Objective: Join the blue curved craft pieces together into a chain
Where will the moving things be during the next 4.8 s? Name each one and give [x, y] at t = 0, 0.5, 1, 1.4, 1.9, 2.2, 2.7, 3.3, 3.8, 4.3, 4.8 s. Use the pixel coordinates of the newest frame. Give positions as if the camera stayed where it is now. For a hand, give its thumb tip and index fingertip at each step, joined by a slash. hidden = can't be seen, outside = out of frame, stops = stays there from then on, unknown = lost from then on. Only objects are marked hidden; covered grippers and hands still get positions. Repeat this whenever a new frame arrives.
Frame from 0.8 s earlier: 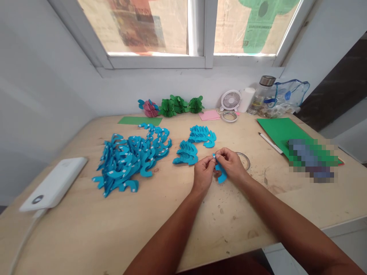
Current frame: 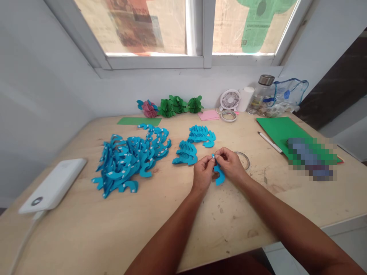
blue curved craft piece: [219, 173] [217, 173] [216, 171] [219, 173] [220, 173] [225, 166] [223, 164] [226, 164] [231, 175] stops
light blue thread snips: [236, 166] [236, 166] [236, 166] [236, 166] [236, 166] [236, 166] [236, 166] [235, 163] [240, 150] [250, 147] [256, 144]
left hand: [217, 158]/[216, 163] [215, 158]/[215, 163] [214, 159]/[214, 164] [217, 159]/[217, 164] [218, 161]/[219, 165] [220, 163]/[221, 169] [216, 160]/[215, 158] [215, 161]/[210, 155] [218, 166]/[219, 165] stops
right hand: [216, 157]/[216, 159] [215, 158]/[215, 160] [216, 157]/[216, 160] [216, 158]/[215, 159] [215, 158]/[216, 159] [220, 152]/[221, 155] [238, 142]/[234, 144] [230, 162]/[227, 149] [235, 143]/[233, 145] [247, 137]/[242, 138] [248, 138]/[246, 137]

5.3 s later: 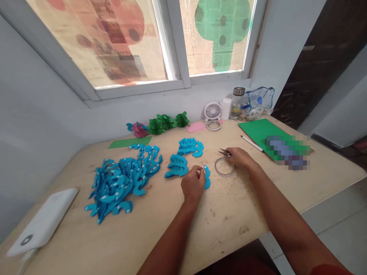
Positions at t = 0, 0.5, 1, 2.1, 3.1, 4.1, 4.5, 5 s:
light blue thread snips: [228, 154] [219, 154] [221, 151] [223, 152] [224, 150] [220, 152] [222, 150] [217, 161]
thin roll of tape: [224, 167] [212, 167] [203, 163] [201, 160] [199, 163] stops
left hand: [202, 172]/[204, 173] [207, 169]/[202, 161] [198, 165]/[192, 160] [208, 172]/[209, 168] [206, 171]/[207, 162] [204, 170]/[204, 158] [204, 170]/[204, 159] [201, 169]/[201, 158]
right hand: [229, 159]/[227, 157] [216, 159]/[214, 158] [214, 155]/[212, 155] [215, 149]/[213, 147] [216, 151]/[215, 146] [212, 156]/[210, 151] [213, 150]/[213, 147] [212, 151]/[207, 164]

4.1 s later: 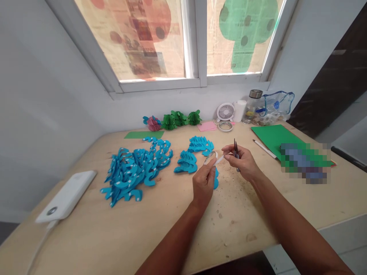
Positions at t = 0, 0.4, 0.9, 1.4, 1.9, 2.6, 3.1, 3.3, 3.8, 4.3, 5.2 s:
light blue thread snips: [236, 154] [237, 151] [231, 162] [229, 165] [226, 162] [222, 159] stops
right hand: [226, 156]/[223, 152] [226, 151]/[226, 148] [225, 152]/[218, 165] [223, 154]/[219, 170] [223, 155]/[221, 169] [219, 160]/[219, 168] [219, 160]/[219, 167] [218, 159]/[221, 168] [216, 161]/[223, 168] stops

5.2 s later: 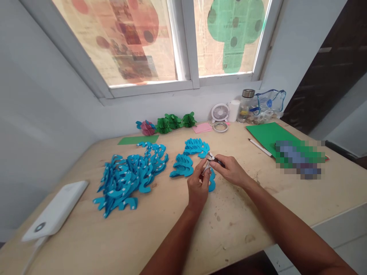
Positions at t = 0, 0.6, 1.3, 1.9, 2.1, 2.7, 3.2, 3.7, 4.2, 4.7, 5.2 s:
light blue thread snips: [218, 162] [218, 162] [218, 162] [217, 163] [217, 163] [217, 163] [215, 164] [214, 165] [215, 164] [220, 156] [237, 144]
thin roll of tape: [206, 168] [206, 169] [207, 169] [206, 169] [206, 170] [206, 169] [203, 168] [202, 169] [202, 169] [202, 165] [218, 160]
left hand: [210, 171]/[207, 160] [209, 171]/[210, 164] [210, 171]/[210, 164] [210, 171]/[211, 165] [210, 171]/[211, 165] [210, 171]/[210, 165] [205, 168]/[204, 162] [205, 168]/[204, 162] [207, 168]/[204, 163] [208, 167]/[205, 162] [239, 157]/[241, 160]
right hand: [211, 164]/[217, 169] [210, 166]/[215, 170] [210, 164]/[215, 171] [209, 167]/[216, 172] [209, 167]/[216, 172] [209, 165]/[214, 170] [208, 168]/[214, 172] [208, 169]/[213, 173] [209, 166]/[213, 171] [214, 158]/[218, 161] [232, 144]/[234, 148]

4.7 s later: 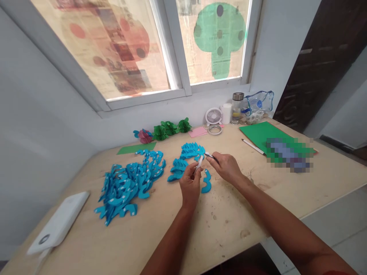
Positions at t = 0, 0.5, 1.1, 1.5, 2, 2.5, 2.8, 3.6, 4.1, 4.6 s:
light blue thread snips: [213, 157] [230, 145] [212, 159] [204, 167] [204, 169] [204, 169] [204, 170] [219, 156] [227, 165] [222, 156]
thin roll of tape: [197, 167] [213, 161] [228, 155] stops
left hand: [202, 169]/[199, 164] [232, 157]/[234, 160] [200, 170]/[199, 166] [197, 172]/[198, 167] [199, 173]/[201, 170] [200, 173]/[201, 173] [201, 174]/[202, 173] [197, 171]/[197, 172] stops
right hand: [207, 159]/[212, 162] [222, 145]/[226, 148] [206, 163]/[212, 162] [203, 171]/[207, 169] [203, 173]/[207, 171] [203, 173]/[207, 171] [203, 174]/[206, 171] [217, 159]/[220, 158] [224, 156]/[227, 155] [207, 165]/[206, 167]

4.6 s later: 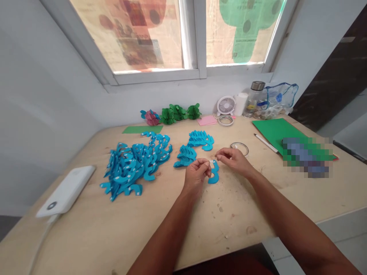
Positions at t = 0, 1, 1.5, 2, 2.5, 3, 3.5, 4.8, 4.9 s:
left hand: [210, 163]/[208, 164] [209, 162]/[208, 162] [210, 165]/[214, 162] [208, 165]/[212, 164] [208, 161]/[204, 157] [208, 162]/[204, 157] [207, 161]/[202, 155] [210, 164]/[205, 159] [209, 164]/[205, 159]
right hand: [218, 157]/[216, 159] [214, 160]/[215, 163] [214, 164]/[215, 165] [215, 165]/[215, 166] [214, 162]/[214, 164] [211, 164]/[213, 166] [213, 162]/[212, 165] [214, 163]/[215, 163] [213, 163]/[215, 163]

